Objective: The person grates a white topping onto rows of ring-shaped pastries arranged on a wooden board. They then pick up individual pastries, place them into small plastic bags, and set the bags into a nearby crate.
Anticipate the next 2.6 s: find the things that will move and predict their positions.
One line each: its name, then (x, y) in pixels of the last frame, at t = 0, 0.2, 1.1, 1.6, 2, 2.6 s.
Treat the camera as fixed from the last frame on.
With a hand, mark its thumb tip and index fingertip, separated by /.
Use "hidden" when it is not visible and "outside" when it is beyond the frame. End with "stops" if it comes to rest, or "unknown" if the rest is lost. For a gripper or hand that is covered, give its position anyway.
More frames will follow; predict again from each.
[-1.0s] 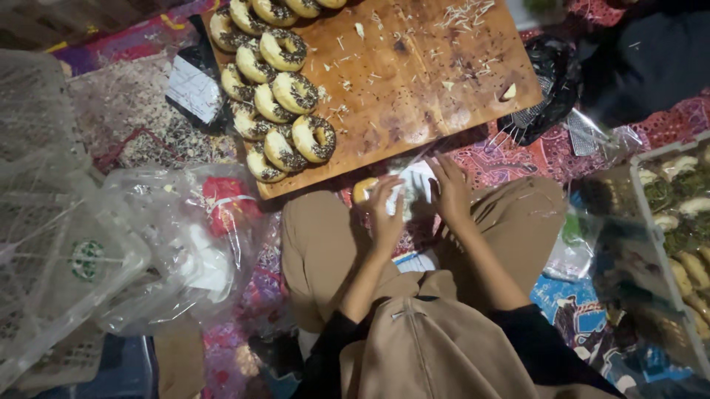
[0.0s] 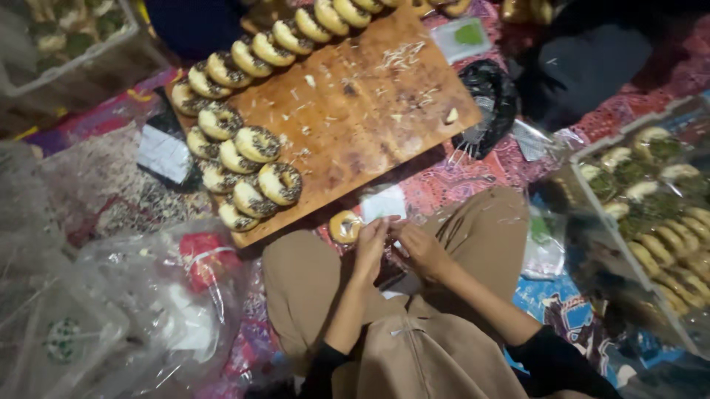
ring pastry with chocolate sprinkles and white topping: (280, 183) (280, 183) (274, 184) (331, 154) (370, 239) (368, 246)
small clear plastic bag: (390, 235) (395, 236) (258, 269) (285, 247) (308, 226) (336, 228)
left hand: (383, 218)/(395, 221) (390, 225)/(402, 227) (221, 274)/(233, 262) (244, 253)/(263, 227) (275, 231)/(287, 205) (299, 223)/(289, 189)
right hand: (395, 249)/(392, 231) (403, 253)/(403, 233) (288, 195)/(302, 155) (328, 176)/(358, 125) (375, 256)/(405, 188) (372, 259)/(393, 191)

